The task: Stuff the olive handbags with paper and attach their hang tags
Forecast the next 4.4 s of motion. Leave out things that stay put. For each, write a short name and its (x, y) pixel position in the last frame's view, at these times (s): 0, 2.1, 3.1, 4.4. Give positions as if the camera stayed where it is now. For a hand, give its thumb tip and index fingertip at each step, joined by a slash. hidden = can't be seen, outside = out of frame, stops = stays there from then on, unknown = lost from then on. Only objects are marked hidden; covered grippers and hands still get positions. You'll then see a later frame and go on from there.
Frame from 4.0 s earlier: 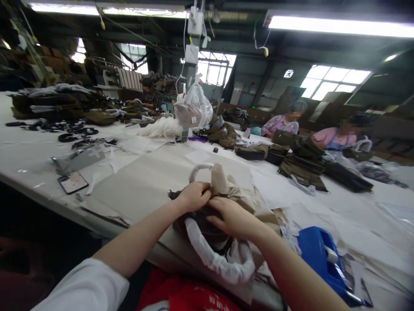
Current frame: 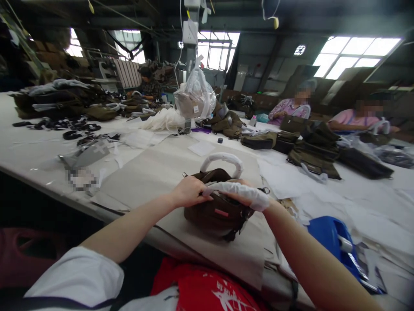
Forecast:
olive handbag with white-wrapped handles: (219, 210) (234, 220) (233, 213) (228, 214)
left hand: (212, 200)/(202, 198) (232, 195)/(222, 199) (227, 215)/(222, 200) (226, 177)/(222, 177)

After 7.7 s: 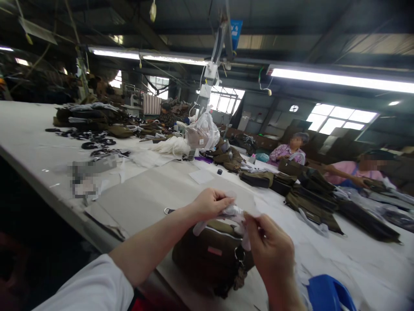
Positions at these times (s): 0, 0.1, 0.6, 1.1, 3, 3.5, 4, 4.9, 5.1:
olive handbag with white-wrapped handles: (210, 255) (211, 254) (216, 255) (212, 258) (217, 238) (218, 238) (217, 239) (210, 224) (212, 227)
white paper handle strip: (238, 214) (239, 212) (243, 203) (240, 210) (237, 185) (235, 187) (228, 191) stops
left hand: (238, 199)/(229, 211) (241, 197)/(232, 209) (242, 205)/(236, 215) (238, 207)/(233, 220) (231, 198)/(230, 200) (229, 204)/(228, 196) (201, 229)/(198, 206) (195, 201)/(194, 200) (198, 207)/(194, 198)
right hand: (246, 218)/(245, 225) (246, 210)/(245, 223) (242, 202)/(243, 203) (245, 202)/(241, 206) unknown

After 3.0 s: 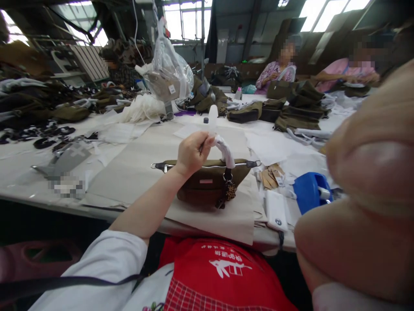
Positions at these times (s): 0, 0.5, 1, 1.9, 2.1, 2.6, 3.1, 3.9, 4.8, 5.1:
olive handbag with white-wrapped handles: (206, 183) (205, 183) (208, 183) (202, 172) (203, 174) (200, 171) stops
white paper handle strip: (213, 119) (210, 121) (202, 129) stops
leopard-print bear charm: (230, 192) (230, 192) (230, 192) (230, 192) (230, 192) (230, 192) (230, 192) (230, 192) (230, 192) (215, 189)
left hand: (211, 138)/(212, 142) (210, 146)/(208, 138) (193, 180)/(182, 160) (181, 158)/(179, 156) (185, 161)/(178, 155) (178, 194)/(178, 185) (190, 201)/(192, 201) (216, 207)/(219, 215) (203, 186)/(208, 184) (215, 186)/(215, 184)

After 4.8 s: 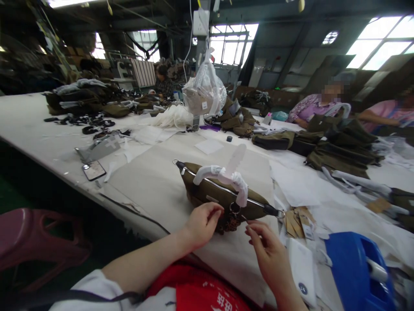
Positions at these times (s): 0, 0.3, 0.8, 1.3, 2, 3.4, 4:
leopard-print bear charm: (231, 223) (233, 223) (238, 232) (240, 228) (237, 230) (232, 235) (232, 235)
left hand: (220, 214)/(224, 213) (232, 218)/(232, 215) (237, 220)/(239, 219) (239, 218)/(242, 225) (236, 214)/(238, 226) (237, 228)/(236, 222) (235, 228)/(235, 223)
right hand: (250, 232)/(246, 233) (241, 226)/(237, 228) (244, 227)/(240, 228) (248, 221)/(246, 214) (245, 223)/(246, 230) (251, 233)/(250, 245) (246, 230)/(245, 242)

